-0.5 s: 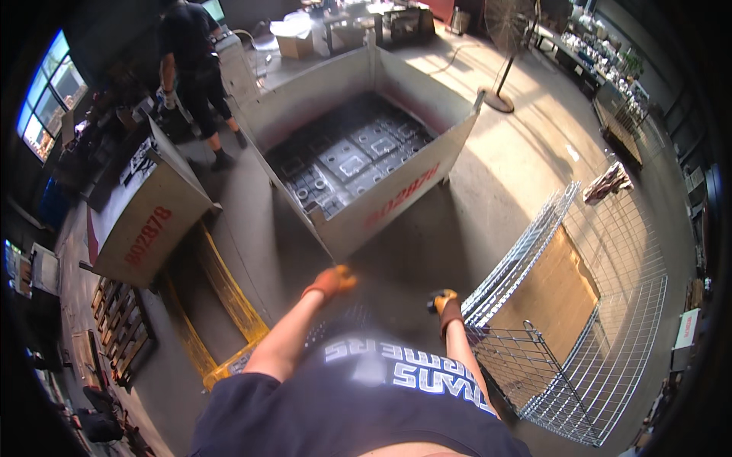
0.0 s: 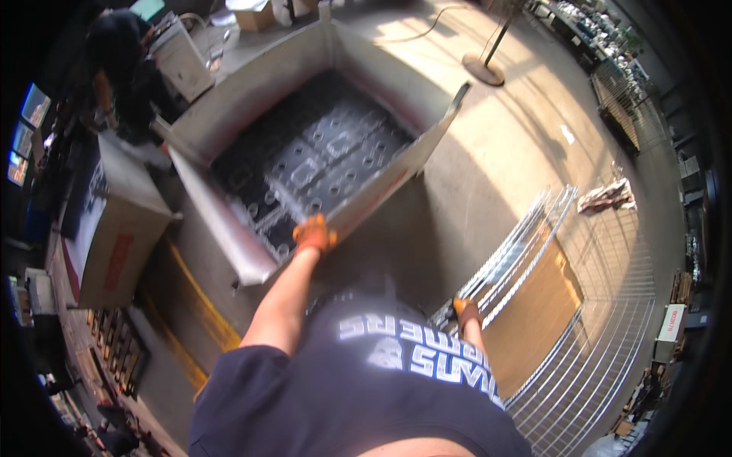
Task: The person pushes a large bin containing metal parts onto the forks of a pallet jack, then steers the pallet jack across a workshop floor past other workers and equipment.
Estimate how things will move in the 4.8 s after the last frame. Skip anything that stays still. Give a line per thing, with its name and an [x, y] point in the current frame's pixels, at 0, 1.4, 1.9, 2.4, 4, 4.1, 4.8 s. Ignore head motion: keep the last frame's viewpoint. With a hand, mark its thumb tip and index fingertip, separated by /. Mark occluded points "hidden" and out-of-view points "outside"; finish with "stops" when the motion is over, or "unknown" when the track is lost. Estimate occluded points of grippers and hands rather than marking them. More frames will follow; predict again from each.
left hand: [326, 236]/[314, 224] [476, 95]/[471, 97] [514, 79]/[511, 80] [519, 64]/[516, 64] [547, 28]/[546, 29] [547, 28]/[545, 29] [537, 16]/[536, 16]
right hand: [445, 313]/[449, 310] [541, 194]/[540, 198] [557, 131]/[555, 136] [566, 87]/[565, 91] [573, 62]/[574, 66] [573, 60]/[574, 63] [568, 49]/[568, 51]

